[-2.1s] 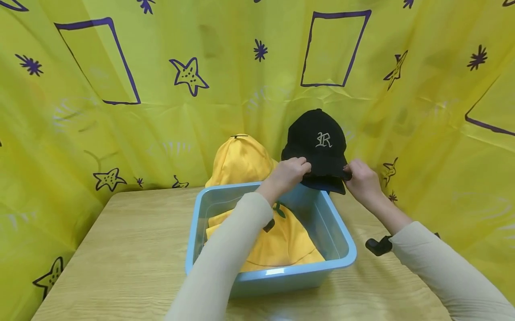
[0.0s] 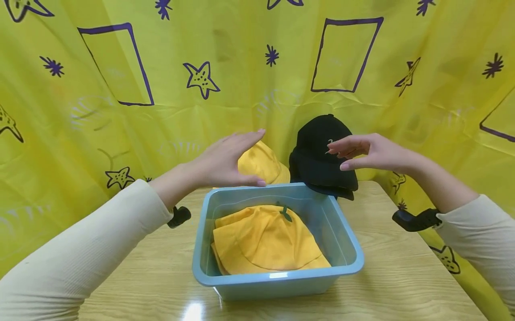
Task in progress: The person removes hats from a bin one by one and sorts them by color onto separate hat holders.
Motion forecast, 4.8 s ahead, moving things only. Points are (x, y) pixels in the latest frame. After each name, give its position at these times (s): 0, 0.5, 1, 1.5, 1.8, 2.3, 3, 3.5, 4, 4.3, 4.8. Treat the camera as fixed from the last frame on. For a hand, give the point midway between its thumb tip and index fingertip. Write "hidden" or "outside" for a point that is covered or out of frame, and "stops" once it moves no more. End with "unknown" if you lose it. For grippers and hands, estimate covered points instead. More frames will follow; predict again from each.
yellow bucket hat with green sprout: (267, 239) (267, 239) (267, 239) (267, 239) (267, 239) (264, 237) (259, 230) (258, 221) (270, 203) (269, 193) (269, 182)
left hand: (268, 157) (230, 198) (214, 233) (214, 245) stops
right hand: (341, 158) (305, 161) (272, 176) (257, 209) (259, 219) (270, 222) (277, 221) (290, 204) (293, 183) (294, 173) (296, 167)

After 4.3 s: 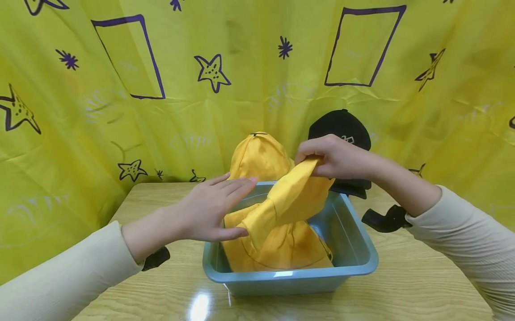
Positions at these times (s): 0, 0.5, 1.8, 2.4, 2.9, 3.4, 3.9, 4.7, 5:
yellow bucket hat with green sprout: (290, 200) (289, 194) (260, 145) (255, 122) (256, 111) (243, 78) (246, 94) (254, 102) (255, 114)
left hand: (256, 207) (258, 197) (230, 124) (213, 103) (196, 105) (183, 88) (197, 104) (214, 119) (220, 130)
right hand: (307, 171) (309, 165) (294, 189) (306, 159) (330, 115) (318, 84) (307, 96) (307, 110) (303, 119)

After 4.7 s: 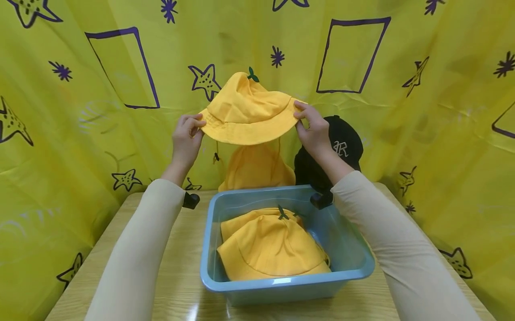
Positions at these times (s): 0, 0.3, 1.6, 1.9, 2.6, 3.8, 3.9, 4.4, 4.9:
yellow bucket hat with green sprout: (248, 110) (249, 121) (248, 144) (244, 132) (248, 145) (249, 167) stops
left hand: (209, 127) (214, 137) (214, 163) (209, 150) (220, 164) (219, 186) stops
right hand: (299, 117) (296, 125) (293, 162) (286, 140) (286, 156) (291, 181) stops

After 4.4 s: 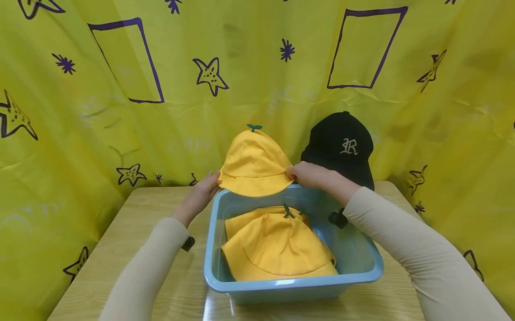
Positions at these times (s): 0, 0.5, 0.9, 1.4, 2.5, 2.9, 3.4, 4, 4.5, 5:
yellow bucket hat with green sprout: (277, 246) (277, 246) (277, 246) (277, 246) (277, 246) (277, 246) (277, 248) (278, 247) (283, 237) (290, 220)
left hand: (223, 184) (223, 182) (220, 185) (218, 189) (237, 248) (231, 251) (228, 252) (228, 250) (229, 239) (248, 213)
right hand: (299, 178) (298, 179) (297, 179) (289, 189) (272, 217) (262, 228) (268, 234) (280, 227) (301, 209) (300, 184)

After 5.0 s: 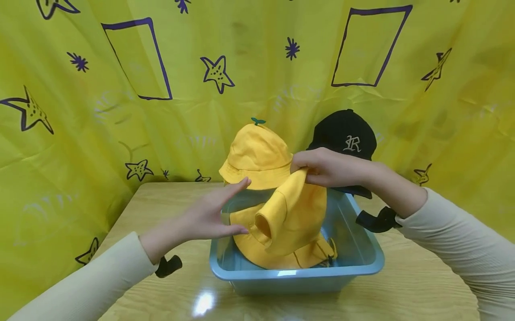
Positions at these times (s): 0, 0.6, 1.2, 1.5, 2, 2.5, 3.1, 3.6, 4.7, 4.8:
yellow bucket hat with green sprout: (293, 212) (274, 199) (266, 189) (269, 175) (269, 167) (270, 152) (267, 71) (255, 77) (258, 151) (258, 152)
left hand: (253, 206) (248, 188) (243, 151) (242, 138) (231, 134) (217, 132) (201, 99) (211, 112) (225, 168) (227, 170)
right hand: (303, 179) (303, 169) (311, 161) (308, 183) (310, 192) (340, 150) (347, 85) (316, 90) (304, 163) (303, 164)

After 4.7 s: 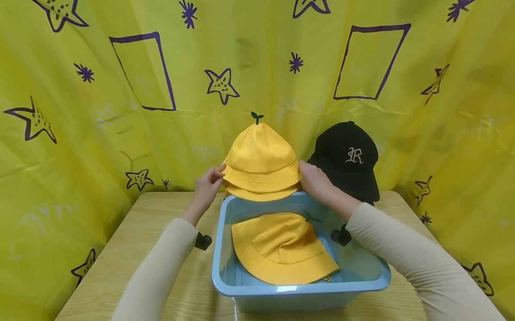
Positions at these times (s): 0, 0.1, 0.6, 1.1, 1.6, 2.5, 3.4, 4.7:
left hand: (227, 177) (229, 180) (230, 183) (233, 191) (234, 209) (238, 251) stops
right hand: (306, 174) (306, 175) (300, 178) (301, 173) (298, 173) (282, 209) (287, 221) (303, 223)

